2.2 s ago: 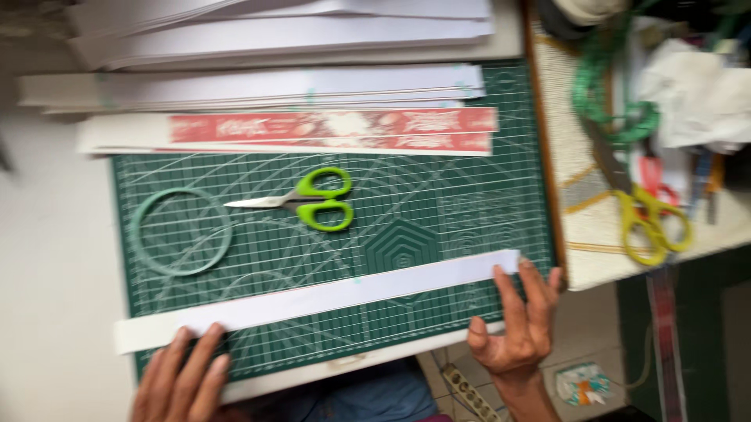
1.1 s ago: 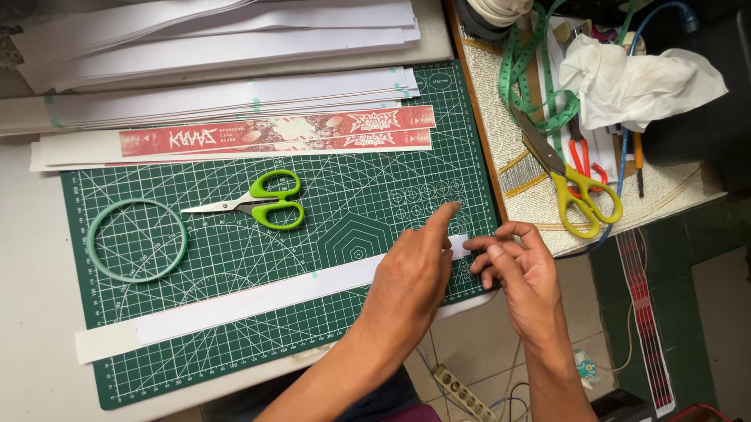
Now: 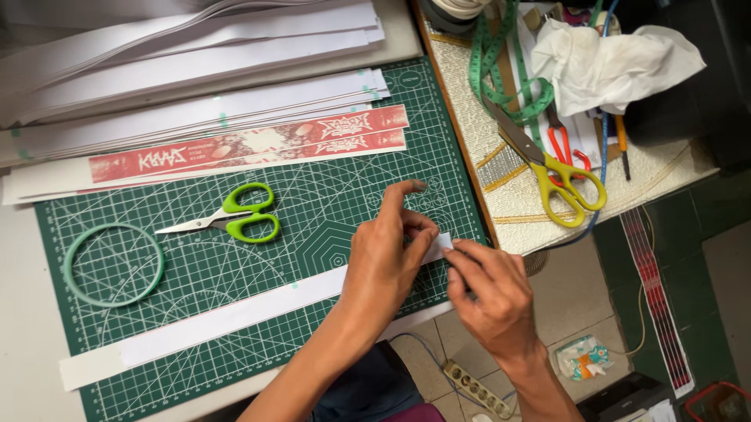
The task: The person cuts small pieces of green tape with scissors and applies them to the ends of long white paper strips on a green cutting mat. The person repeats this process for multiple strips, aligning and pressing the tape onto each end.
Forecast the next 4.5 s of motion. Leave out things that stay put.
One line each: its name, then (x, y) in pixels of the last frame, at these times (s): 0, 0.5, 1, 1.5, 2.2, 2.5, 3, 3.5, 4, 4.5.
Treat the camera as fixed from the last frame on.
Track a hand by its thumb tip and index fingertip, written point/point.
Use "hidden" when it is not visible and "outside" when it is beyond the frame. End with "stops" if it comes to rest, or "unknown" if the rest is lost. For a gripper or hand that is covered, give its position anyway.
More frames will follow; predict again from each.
left hand: (429, 230)/(419, 185) (431, 228)/(422, 186) (429, 227)/(424, 187) (430, 230)/(426, 187) (428, 223)/(427, 185) (431, 232)/(434, 186) (424, 234)/(435, 196) (419, 236)/(431, 201) (423, 236)/(427, 204) (447, 211)/(418, 180)
right hand: (453, 270)/(451, 249) (441, 275)/(442, 252) (437, 277)/(443, 247) (437, 281)/(439, 248) (432, 282)/(434, 248) (431, 281)/(433, 248) (429, 281)/(432, 255) (429, 283)/(431, 258) (429, 279)/(431, 255) (431, 272)/(431, 240)

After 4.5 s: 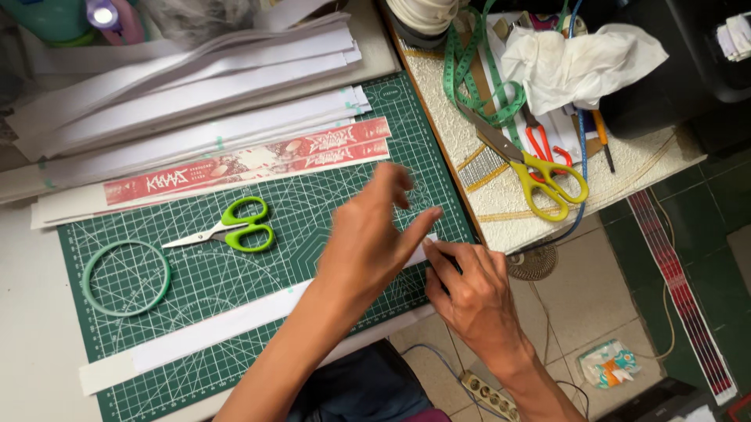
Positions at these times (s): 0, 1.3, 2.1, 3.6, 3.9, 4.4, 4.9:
left hand: (436, 214)/(406, 186) outside/(297, 332) outside/(298, 337) (329, 315)/(307, 281) (331, 310)/(310, 284) (328, 306)/(307, 277) (319, 306)/(308, 280)
right hand: (429, 276)/(426, 244) (388, 331)/(384, 317) (390, 356)/(403, 333) (392, 315)/(392, 305) (393, 317)/(392, 308) (392, 330)/(383, 314) (354, 316)/(342, 298)

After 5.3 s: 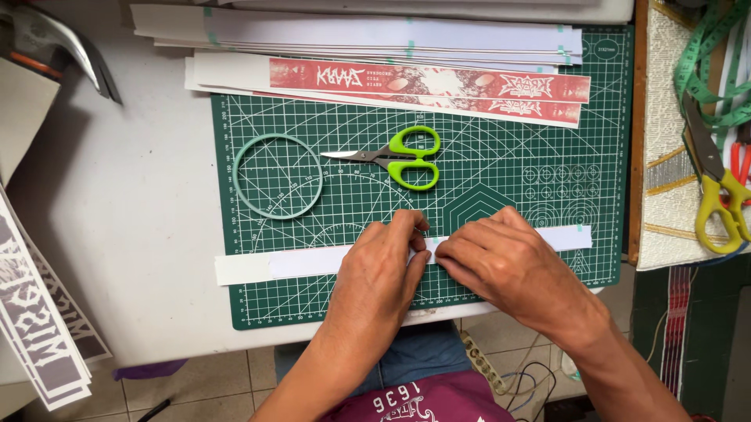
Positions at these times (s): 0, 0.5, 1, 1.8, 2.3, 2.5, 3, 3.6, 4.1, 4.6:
left hand: (426, 256)/(424, 230) (430, 257)/(425, 233) (429, 256)/(423, 233) (427, 250)/(423, 228) (414, 316)/(404, 286) (379, 329)/(356, 293) (348, 309)/(317, 276) (336, 301)/(283, 260) (359, 310)/(325, 243) (361, 314)/(324, 246)
right hand: (444, 269)/(447, 256) (446, 274)/(459, 269) (444, 273)/(456, 266) (444, 266)/(454, 255) (460, 253)/(453, 239) (470, 244)/(468, 231) (373, 305)/(376, 277) (383, 255)/(392, 235) (315, 197)/(319, 180) (306, 232)/(298, 201)

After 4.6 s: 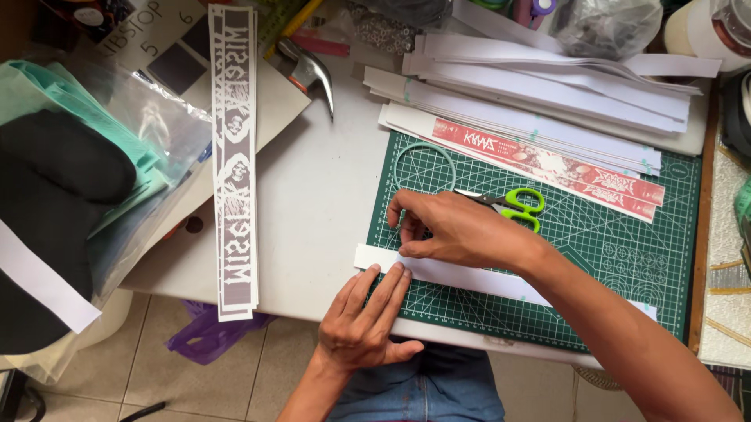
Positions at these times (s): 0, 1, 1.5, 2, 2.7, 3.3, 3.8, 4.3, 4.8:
left hand: (426, 341)/(402, 273) (426, 340)/(402, 274) (426, 342)/(403, 273) (429, 333)/(404, 270) (435, 331)/(405, 271) (440, 336)/(407, 272) (441, 337)/(406, 272) (438, 335)/(404, 269) (430, 337)/(399, 267)
right hand: (403, 253)/(400, 227) (400, 248)/(397, 226) (398, 251)/(393, 224) (405, 242)/(405, 218) (403, 250)/(412, 230) (403, 254)/(417, 228) (401, 257)/(415, 227) (400, 250)/(417, 223) (425, 288)/(410, 263)

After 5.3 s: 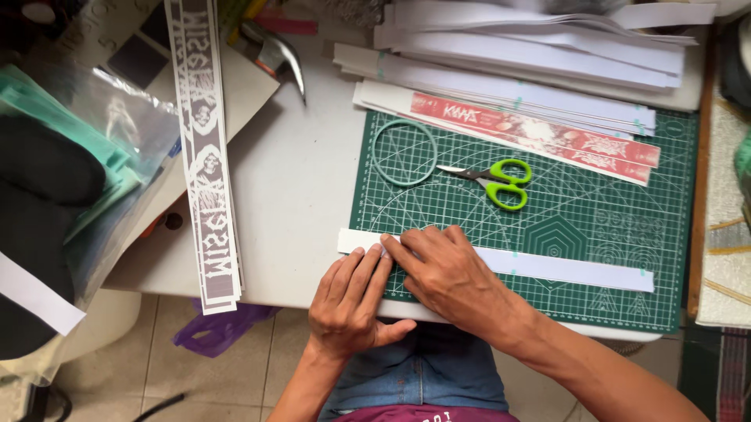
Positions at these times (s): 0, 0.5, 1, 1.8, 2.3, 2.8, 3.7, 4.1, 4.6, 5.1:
thin green tape roll: (405, 152) (405, 152) (405, 152) (405, 152) (405, 152) (405, 152) (444, 167) (479, 205) (507, 275) (525, 320)
left hand: (418, 318)/(384, 254) (395, 283)/(368, 231) (330, 278)/(313, 234) (360, 302)/(335, 250) (341, 301)/(318, 251) (366, 301)/(344, 245) (419, 199)/(422, 175) (445, 231)/(457, 203) (502, 300)/(510, 281) (509, 315)/(518, 256)
right hand: (409, 277)/(388, 239) (437, 308)/(419, 282) (576, 326)/(594, 310) (603, 311)/(610, 295) (601, 318)/(615, 295) (595, 317)/(616, 298) (598, 273)/(630, 261) (628, 268)/(629, 255) (513, 314)/(548, 282) (533, 303)/(551, 300)

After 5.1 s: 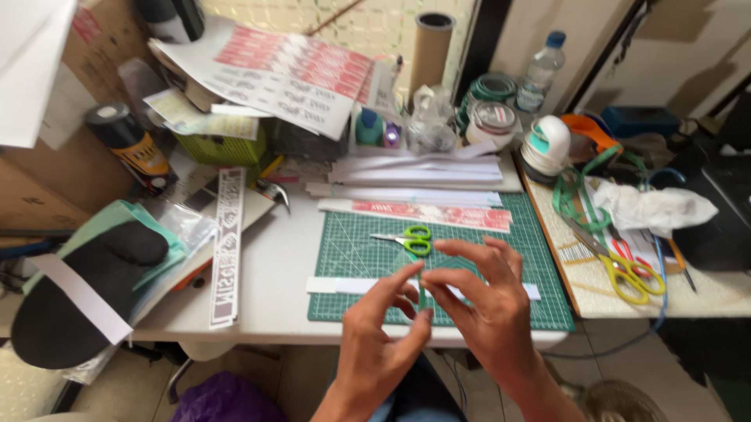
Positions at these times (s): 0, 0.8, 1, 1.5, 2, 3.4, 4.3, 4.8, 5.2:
thin green tape roll: (421, 293) (429, 346) (427, 355) (427, 401) (397, 391) (390, 395) (389, 397) (387, 379) (390, 375)
small lime-green scissors: (406, 239) (406, 239) (406, 239) (406, 239) (405, 241) (449, 351) (444, 349) (456, 325) (419, 324)
left hand: (427, 315)/(418, 266) (447, 366)/(434, 290) (450, 366)/(440, 289) (449, 406)/(446, 336) (405, 395)/(410, 323) (399, 407)/(406, 325) (398, 409)/(405, 324) (402, 396)/(388, 300) (410, 396)/(387, 301)
right hand: (429, 287)/(432, 276) (441, 302)/(443, 292) (440, 302)/(439, 292) (446, 338)/(438, 332) (422, 248)/(411, 230) (478, 401)/(434, 355) (473, 400)/(431, 356) (479, 388)/(442, 341) (406, 354)/(404, 325)

